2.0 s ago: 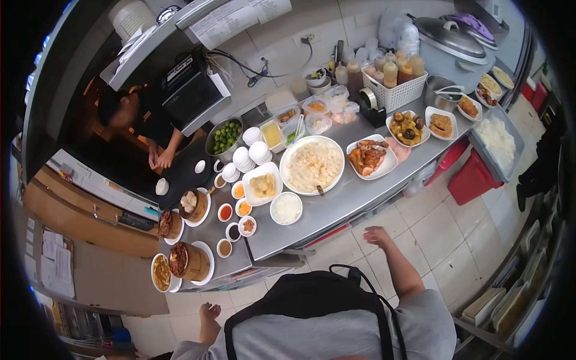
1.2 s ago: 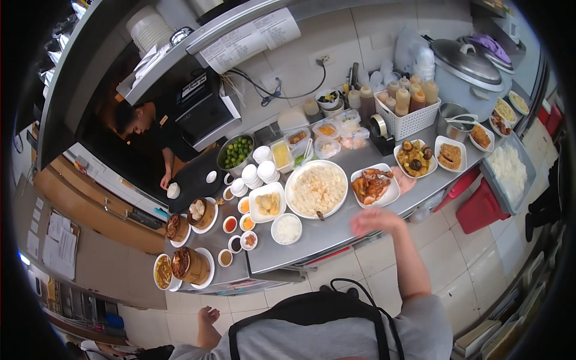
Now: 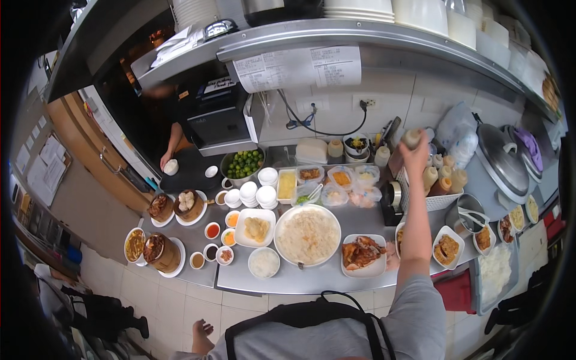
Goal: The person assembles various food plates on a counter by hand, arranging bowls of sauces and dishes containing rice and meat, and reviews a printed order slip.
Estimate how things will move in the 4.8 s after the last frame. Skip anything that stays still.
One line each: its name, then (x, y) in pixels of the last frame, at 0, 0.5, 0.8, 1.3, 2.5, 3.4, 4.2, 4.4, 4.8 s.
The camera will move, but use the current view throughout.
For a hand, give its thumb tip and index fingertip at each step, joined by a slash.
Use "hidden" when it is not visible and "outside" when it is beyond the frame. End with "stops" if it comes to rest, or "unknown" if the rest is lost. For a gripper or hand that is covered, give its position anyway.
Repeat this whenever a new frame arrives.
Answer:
squeeze bottle of dark sauce: (404, 151) (410, 168) (410, 182) (360, 185) (154, 214) (356, 169) (391, 162) stops
left hand: (201, 317)/(203, 318) (282, 197)/(286, 150) (321, 151)/(327, 107) (248, 219)/(254, 195) (124, 245)/(132, 249) (118, 244)/(119, 244) (152, 199)/(152, 196) (184, 176)/(184, 170) (188, 184)/(190, 177)
right hand: (402, 142)/(421, 130) (403, 160)/(423, 145) (404, 174)/(423, 157) (349, 187)/(365, 154) (146, 225)/(141, 218) (354, 159)/(378, 149) (447, 278)/(440, 279) (386, 284)/(387, 278) (380, 272)/(373, 262)

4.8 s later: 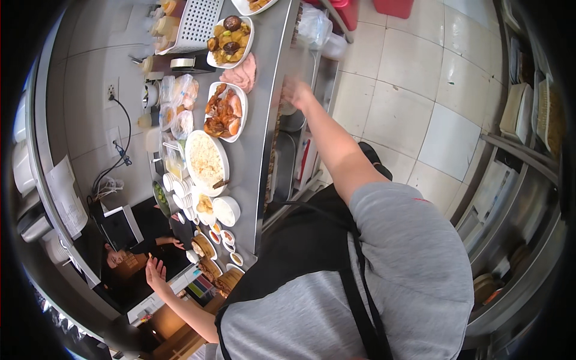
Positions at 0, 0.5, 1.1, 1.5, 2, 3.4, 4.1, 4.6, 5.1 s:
small brown wooden order tag: hidden hidden hidden hidden hidden (216, 286) (228, 282) stops
left hand: (149, 261)/(151, 256) (173, 283)/(176, 279) (175, 286)/(177, 280) (178, 293)/(181, 288) (199, 321)/(200, 316) (255, 304)/(258, 297) (250, 306)/(254, 299) (257, 301)/(260, 291) (232, 300)/(237, 289)
right hand: (296, 74)/(285, 79) (294, 98)/(282, 104) (283, 124)/(279, 129) (285, 126)/(281, 126) (295, 113)/(292, 109) (215, 272)/(214, 271) (228, 271)/(229, 269) (222, 261)/(228, 255) (216, 274)/(226, 268)

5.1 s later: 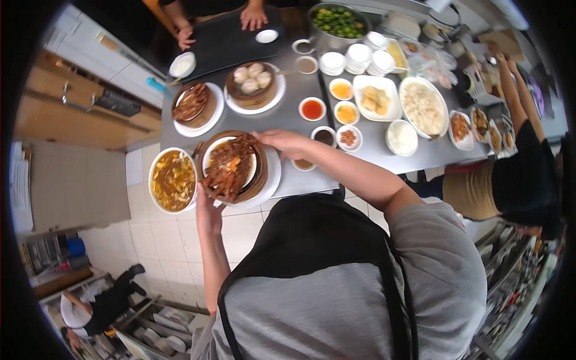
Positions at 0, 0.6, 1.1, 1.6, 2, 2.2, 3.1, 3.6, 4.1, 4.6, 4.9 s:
stacked bamboo steamers of chicken feet on a plate: (234, 167) (387, 176) (392, 180) (387, 182) (385, 180) (384, 174) (381, 154) (382, 174) (382, 173) (377, 171) (378, 170)
left hand: (198, 182)/(210, 173) (359, 168)/(349, 157) (371, 172)/(357, 165) (367, 180)/(352, 173) (366, 178)/(351, 171) (365, 178)/(351, 169) (351, 150)/(333, 140) (359, 170)/(343, 162) (359, 170)/(346, 162) unknown
right hand: (255, 130)/(254, 139) (418, 161)/(402, 162) (421, 165)/(406, 166) (416, 165)/(401, 165) (414, 165)/(399, 165) (413, 164)/(399, 164) (418, 139)/(398, 140) (414, 159)/(398, 160) stops

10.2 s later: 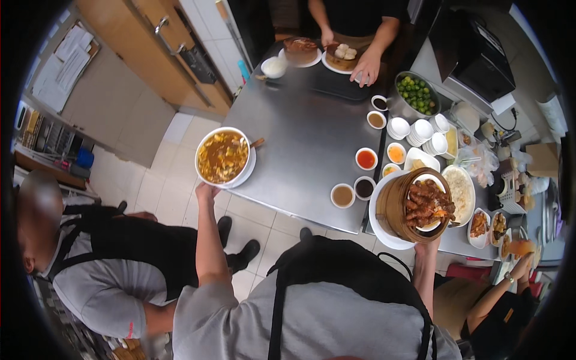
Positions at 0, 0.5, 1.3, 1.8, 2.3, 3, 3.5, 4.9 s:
white bowl of brown soup on a plate: (223, 157) (238, 143) (266, 116) (264, 115) (258, 129) stops
stacked bamboo steamers of chicken feet on a plate: (415, 206) (407, 206) (404, 214) (398, 221) (396, 236) (352, 268) (266, 248) (273, 215)
small brown wooden order tag: (257, 143) (274, 133) (303, 111) (301, 106) (298, 119) stops
left hand: (212, 177)/(214, 175) (224, 168)/(226, 162) (250, 138)/(248, 136) (253, 134)/(250, 132) (347, 206)/(352, 201) (311, 246)/(325, 237) (244, 246)/(248, 233) (240, 154)/(237, 145)
right hand: (435, 215)/(430, 206) (428, 219)/(422, 209) (425, 231)/(419, 221) (417, 239)/(413, 229) (421, 247)/(419, 238) (398, 251)/(388, 241) (403, 261)/(393, 259) (379, 231)/(380, 228)

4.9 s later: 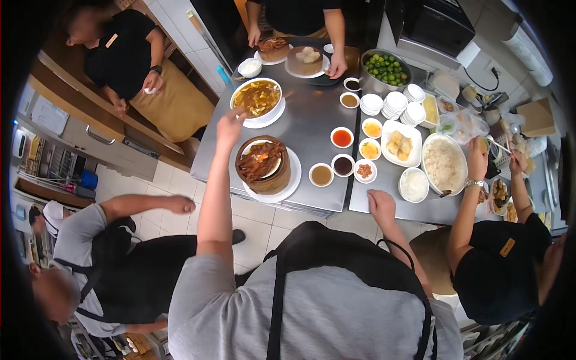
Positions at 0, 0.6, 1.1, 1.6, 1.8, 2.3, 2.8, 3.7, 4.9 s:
left hand: (242, 116)/(239, 111) (321, 88)/(318, 88) (314, 189)/(321, 179) (336, 213)/(343, 199) (264, 162)/(266, 149) (239, 172)/(239, 170) (241, 174)/(242, 170) (220, 124)/(222, 117) (407, 149)/(407, 149)
right hand: (372, 195)/(373, 192) (374, 193)/(374, 190) (374, 192)/(374, 190) (374, 192)/(374, 190) (375, 193)/(375, 190) (374, 193)/(374, 190) (376, 195)/(375, 191) (377, 196)/(378, 192) (438, 214)/(436, 212)

